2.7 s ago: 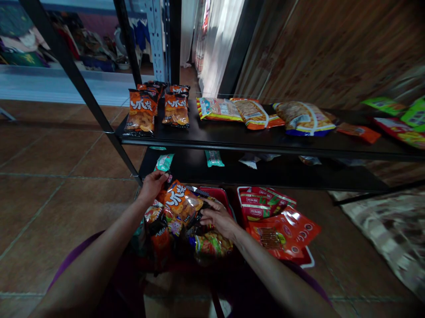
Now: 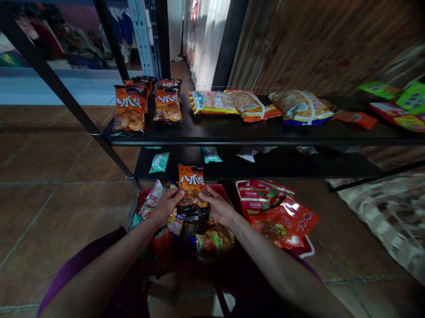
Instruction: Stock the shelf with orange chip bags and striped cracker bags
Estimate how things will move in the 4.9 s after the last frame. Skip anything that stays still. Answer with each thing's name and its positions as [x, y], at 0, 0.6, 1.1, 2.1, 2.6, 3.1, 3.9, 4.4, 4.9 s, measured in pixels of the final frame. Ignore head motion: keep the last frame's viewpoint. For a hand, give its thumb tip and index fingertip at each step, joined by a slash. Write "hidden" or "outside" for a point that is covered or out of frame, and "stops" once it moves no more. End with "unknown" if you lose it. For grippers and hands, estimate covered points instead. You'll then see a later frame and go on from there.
orange chip bag: [192, 185] [191, 184] [188, 187] [184, 186] [188, 184] [193, 188] [200, 192] [189, 195] [185, 189]
left hand: [188, 191]/[189, 193] [186, 189]/[187, 190] [183, 188]/[184, 189] [181, 187]/[182, 188] [187, 201]/[188, 187] [185, 212]/[189, 188] [193, 202]/[193, 186] [191, 194]/[191, 185] [180, 192]/[189, 191]
right hand: [199, 194]/[197, 184] [198, 210]/[198, 182] [196, 212]/[196, 184] [192, 209]/[193, 205] [195, 206]/[196, 201] [209, 187]/[202, 189] [207, 187]/[205, 184] [202, 197]/[197, 186] [198, 201]/[195, 200]

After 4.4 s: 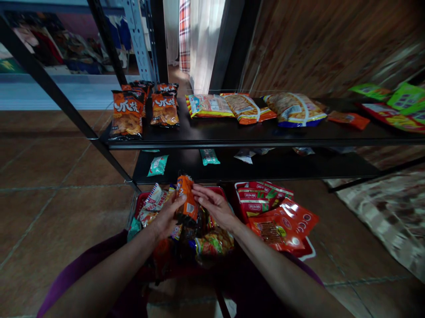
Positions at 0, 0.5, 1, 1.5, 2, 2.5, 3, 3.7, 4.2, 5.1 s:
orange chip bag: [187, 199] [182, 193] [181, 198] [182, 208] [190, 216] [193, 210] [188, 199] [190, 191] [184, 190] [194, 186]
left hand: [189, 197]/[189, 188] [177, 195]/[187, 194] [170, 180]/[179, 181] [173, 181]/[178, 183] [185, 190]/[189, 191] [190, 200]/[190, 196] [182, 191]/[184, 189] [192, 202]/[190, 193] [188, 196]/[186, 189] [187, 202]/[187, 189]
right hand: [200, 200]/[195, 189] [196, 204]/[193, 203] [197, 206]/[196, 201] [202, 193]/[196, 192] [202, 188]/[203, 190] [207, 183]/[205, 184] [197, 199]/[194, 194] [200, 191]/[199, 188] [200, 205]/[201, 200] [200, 204]/[200, 185]

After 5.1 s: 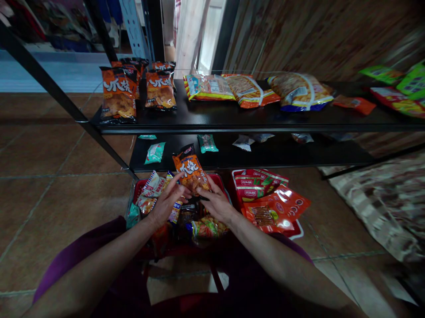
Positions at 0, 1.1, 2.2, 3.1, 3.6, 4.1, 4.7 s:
orange chip bag: [191, 171] [179, 195] [180, 199] [177, 133] [161, 80] [164, 88] [165, 90]
left hand: [184, 187]/[184, 174] [166, 171]/[165, 173] [160, 165]/[164, 166] [159, 160]/[155, 145] [149, 103]/[146, 88] [152, 110]/[146, 95] [167, 93]/[149, 77]
right hand: [197, 188]/[197, 171] [191, 210]/[184, 197] [192, 223]/[184, 205] [178, 167]/[180, 152] [166, 104]/[166, 96] [169, 113]/[171, 93] [178, 110]/[177, 94]

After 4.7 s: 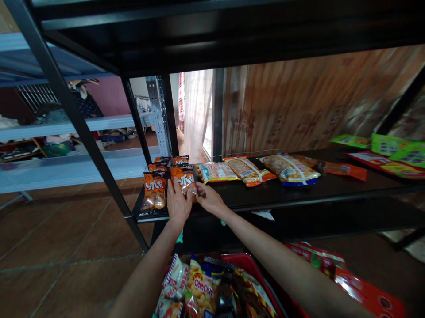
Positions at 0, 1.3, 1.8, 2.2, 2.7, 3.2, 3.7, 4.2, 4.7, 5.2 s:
cracker bag with striped edges: [216, 172] [216, 172] [216, 172] [216, 172] [216, 172] [216, 172] [217, 172] [221, 173] [242, 176] [238, 178]
orange cracker bag with white band: [249, 170] [249, 170] [249, 170] [249, 170] [249, 170] [249, 170] [249, 170] [254, 169] [261, 165] [259, 168]
left hand: [188, 189]/[175, 178] [188, 184]/[174, 175] [186, 184]/[173, 175] [185, 184]/[173, 177] [189, 192]/[178, 179] [191, 196]/[179, 182] [199, 223]/[202, 206] [217, 210]/[224, 199] [218, 231]/[228, 222] [187, 280]/[190, 269]
right hand: [196, 197]/[193, 185] [191, 172]/[189, 172] [188, 174]/[190, 170] [186, 174]/[187, 172] [188, 175]/[190, 170] [192, 178]/[197, 172] [203, 184]/[201, 171] [220, 182]/[216, 178] [256, 181]/[244, 181] [256, 192]/[242, 184]

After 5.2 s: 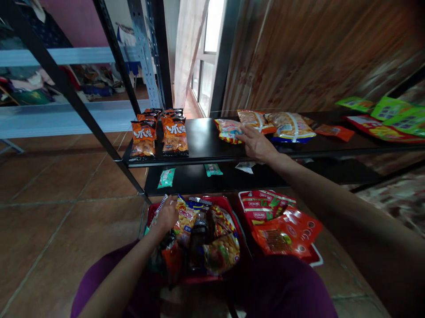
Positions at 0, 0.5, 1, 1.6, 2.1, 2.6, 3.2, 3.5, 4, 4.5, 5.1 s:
orange chip bag: [171, 259] [170, 262] [171, 257] [186, 228] [190, 223] [191, 222] [186, 223] [194, 231] [200, 222] [194, 213] [185, 211]
left hand: [175, 209]/[178, 203] [167, 240]/[168, 232] [167, 241]/[172, 236] [177, 207]/[173, 207] [173, 199]/[176, 199] [181, 202]/[179, 200] [177, 193]/[174, 201] [187, 200]/[184, 207] [193, 209]/[197, 214] [191, 208]/[197, 210] [183, 206]/[186, 203]
right hand: [246, 145]/[234, 137] [221, 249]/[216, 247] [213, 251]/[207, 241] [187, 247]/[192, 211] [204, 227]/[195, 225] [200, 222]/[192, 226] [200, 227]/[193, 221] [206, 205]/[203, 204] [209, 199]/[211, 200] [213, 201]/[209, 203] [208, 221]/[204, 225]

